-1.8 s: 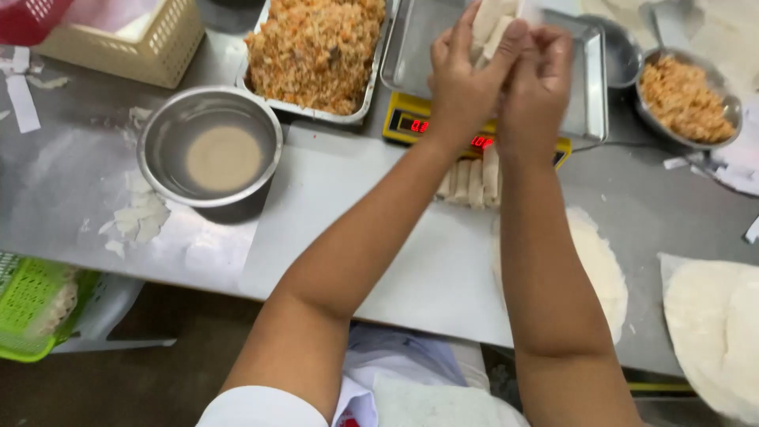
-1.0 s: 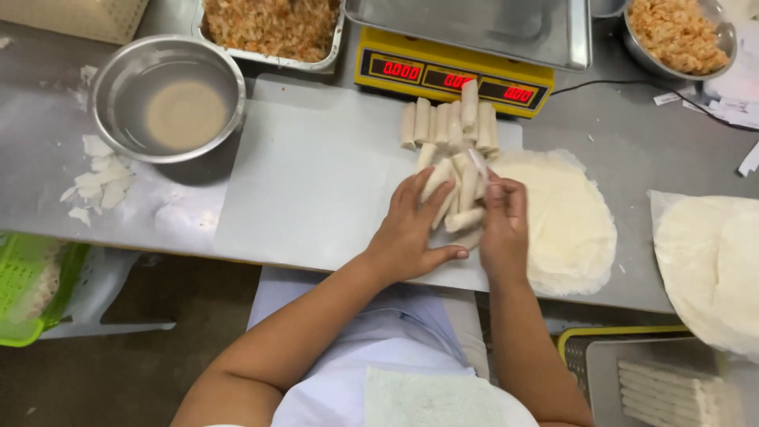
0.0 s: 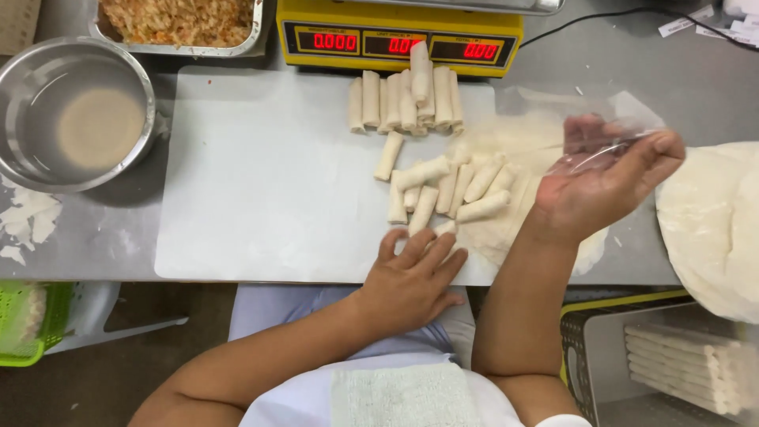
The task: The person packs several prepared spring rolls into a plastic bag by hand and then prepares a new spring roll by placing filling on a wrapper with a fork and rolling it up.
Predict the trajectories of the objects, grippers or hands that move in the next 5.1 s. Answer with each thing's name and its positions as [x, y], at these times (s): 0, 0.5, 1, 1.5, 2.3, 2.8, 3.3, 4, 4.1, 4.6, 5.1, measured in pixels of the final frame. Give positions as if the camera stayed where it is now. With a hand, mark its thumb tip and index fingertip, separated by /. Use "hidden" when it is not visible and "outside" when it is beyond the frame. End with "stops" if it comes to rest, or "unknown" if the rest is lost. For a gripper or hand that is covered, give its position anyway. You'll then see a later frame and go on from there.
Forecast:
clear plastic bag: [587, 133] [610, 131] [626, 99] [337, 224] [236, 210] stops
bunch of spring rolls: [441, 196] [427, 206] [427, 202] [425, 217] [423, 238] [406, 260] [339, 257] [339, 263] [339, 264] [354, 257] [370, 254]
left hand: [461, 294]/[458, 252] [445, 274]/[457, 281] [466, 241]/[467, 204] [282, 256]/[245, 185] [314, 258]/[325, 249] [362, 266]/[366, 250] [324, 239]/[322, 230] [359, 267]/[337, 240] [356, 273]/[338, 237] [374, 272]/[351, 226] [383, 274]/[373, 221]
right hand: [665, 134]/[641, 141] [706, 147]/[690, 147] [748, 158]/[758, 130] [373, 199]/[402, 175] [442, 260]/[440, 234] [446, 270]/[446, 254] [355, 262]/[356, 251] [383, 225]/[394, 223] [388, 240]/[395, 237] [382, 232]/[395, 219] [396, 266]/[383, 253]

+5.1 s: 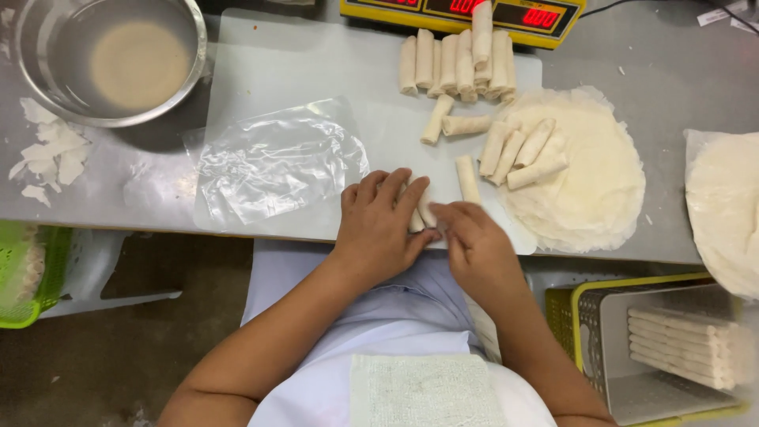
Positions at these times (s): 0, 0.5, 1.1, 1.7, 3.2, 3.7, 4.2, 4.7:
clear plastic bag: [280, 163] [280, 163] [280, 163] [280, 163] [280, 163] [280, 163] [308, 136] [319, 112]
bunch of spring rolls: [420, 213] [424, 205] [410, 207] [412, 213] [412, 193] [402, 191] [408, 194] [412, 203]
left hand: [431, 234]/[424, 180] [437, 234]/[429, 174] [416, 243]/[397, 188] [430, 170]/[437, 169] [403, 181]/[387, 129] [393, 167]/[385, 132] [350, 157]/[372, 152] [360, 174]/[364, 161]
right hand: [447, 226]/[434, 213] [437, 208]/[436, 198] [486, 171]/[505, 150] [483, 207]/[484, 195] [449, 153]/[432, 137] [378, 239]/[385, 151] [379, 247]/[412, 159] [391, 237]/[417, 170]

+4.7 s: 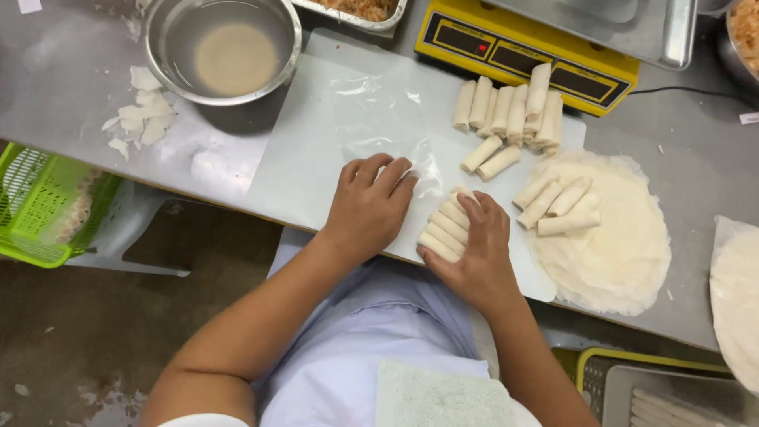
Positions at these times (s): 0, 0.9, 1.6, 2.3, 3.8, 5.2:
clear plastic bag: [382, 128] [369, 139] [365, 145] [373, 146] [392, 149] [372, 183]
bunch of spring rolls: [448, 225] [422, 210] [412, 194] [407, 194] [396, 186] [374, 195]
left hand: [407, 189]/[413, 178] [382, 206]/[393, 197] [383, 213]/[380, 196] [386, 220]/[388, 213] [410, 208]/[407, 179] [371, 235]/[356, 181]
right hand: [420, 253]/[460, 196] [398, 243]/[443, 208] [386, 207]/[390, 176] [391, 222]/[427, 180] [419, 221]/[418, 225] [395, 228]/[409, 187]

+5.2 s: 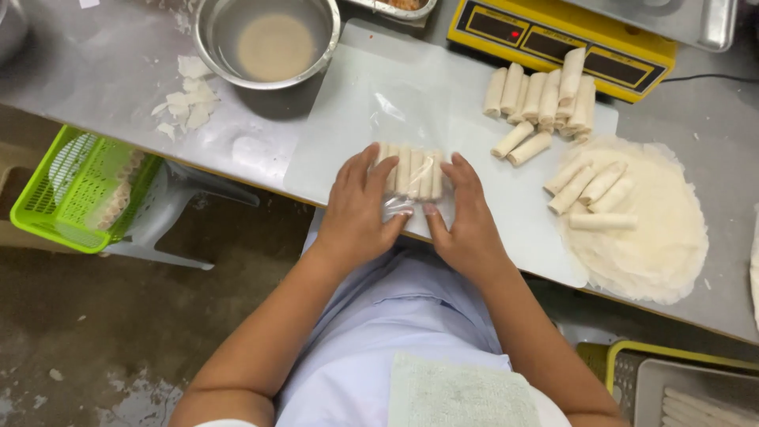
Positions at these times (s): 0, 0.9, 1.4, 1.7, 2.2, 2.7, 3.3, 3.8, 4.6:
clear plastic bag: [409, 160] [436, 148] [436, 148] [436, 148] [428, 143] [409, 146] [407, 155] [410, 136] [418, 174]
bunch of spring rolls: [410, 172] [435, 155] [435, 155] [435, 155] [434, 148] [411, 157] [407, 157] [411, 132] [415, 163]
spring roll: [602, 222] [604, 211] [609, 217] [612, 222] [598, 139] [553, 166] stops
left hand: [405, 213]/[393, 158] [442, 214]/[455, 190] [635, 275]/[652, 273] [627, 214]/[626, 195] [439, 167]/[439, 154] [391, 205]/[393, 201] [373, 224]/[393, 195] [434, 153]/[433, 148] [443, 243]/[452, 240]
right hand: [429, 206]/[444, 165] [536, 229]/[566, 207] [520, 238]/[533, 221] [641, 255]/[641, 240] [599, 145]/[615, 140] [415, 198]/[411, 167] [423, 194]/[443, 165] [449, 200]/[449, 169] [424, 230]/[409, 205]

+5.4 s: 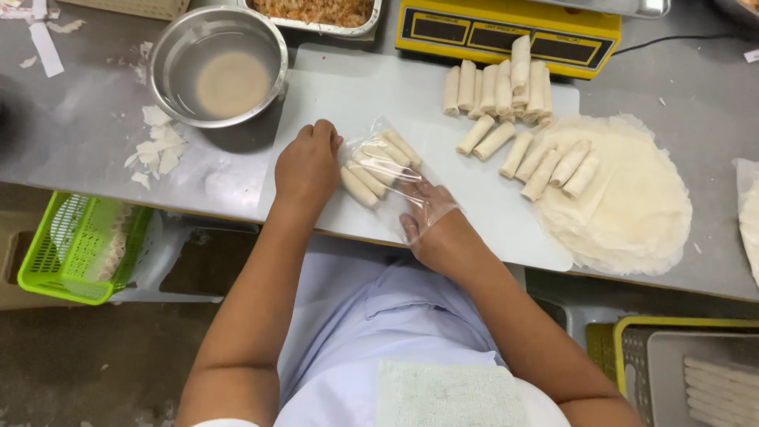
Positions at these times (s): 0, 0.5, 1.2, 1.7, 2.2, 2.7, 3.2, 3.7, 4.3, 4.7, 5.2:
clear plastic bag: [394, 180] [395, 178] [391, 186] [390, 198] [389, 200] [387, 201] [382, 205] [383, 205] [381, 206] [392, 214] [395, 196]
bunch of spring rolls: [379, 166] [381, 161] [370, 167] [365, 181] [360, 185] [358, 187] [353, 188] [355, 188] [358, 186] stops
left hand: [335, 139]/[328, 142] [335, 172]/[335, 170] [412, 254]/[420, 247] [326, 183]/[322, 168] [348, 162]/[345, 154] [349, 159]/[353, 150] [328, 162]/[342, 144] [335, 173]/[333, 155] [339, 175]/[348, 160] [386, 193]/[388, 164] [400, 241]/[439, 243]
right hand: [406, 217]/[403, 187] [408, 216]/[404, 196] [403, 246]/[366, 208] [413, 222]/[389, 207] [406, 217]/[391, 190] [409, 243]/[388, 192] [390, 232]/[367, 219] [400, 223]/[388, 201] [379, 246]/[356, 231] [379, 261]/[367, 229] [591, 190]/[578, 176]

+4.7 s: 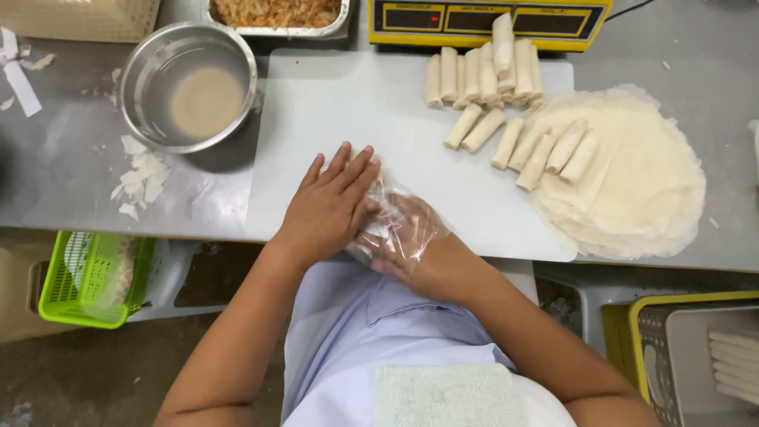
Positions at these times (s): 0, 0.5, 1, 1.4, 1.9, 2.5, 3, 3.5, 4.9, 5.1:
clear plastic bag: [385, 219] [385, 202] [309, 86] [350, 150] stops
bunch of spring rolls: [348, 191] [344, 189] [326, 159] [311, 134] stops
spring roll: [463, 126] [463, 126] [475, 118] [458, 144] [458, 214] [457, 217] [449, 222] [447, 220] [439, 227] [439, 226]
spring roll: [483, 129] [483, 129] [497, 116] [494, 124] [482, 188] [467, 212] [462, 213] [459, 212] [454, 221] [456, 219]
spring roll: [508, 142] [508, 142] [508, 142] [508, 142] [508, 142] [508, 142] [503, 131] [469, 169] [466, 218] [466, 215]
spring roll: [527, 147] [527, 147] [527, 147] [527, 147] [527, 147] [527, 147] [527, 147] [527, 147] [480, 207] [480, 206]
spring roll: [536, 161] [536, 161] [536, 161] [536, 161] [536, 161] [536, 161] [536, 161] [536, 161] [500, 188] [494, 199]
left hand: [375, 200]/[376, 168] [393, 251]/[432, 251] [305, 125]/[316, 100] [444, 160]/[443, 130] [444, 192]/[449, 185] [467, 210]/[463, 187] [481, 234]/[459, 185] [473, 227]/[454, 184] [491, 171]/[488, 166] [487, 169]/[480, 170]
right hand: [375, 270]/[361, 238] [592, 180]/[577, 164] [454, 149]/[463, 128] [475, 148]/[482, 131] [489, 198]/[497, 178] [490, 176]/[496, 160] [489, 160]/[500, 148] [475, 188]/[475, 169] [515, 201]/[515, 182] [505, 205]/[506, 188]

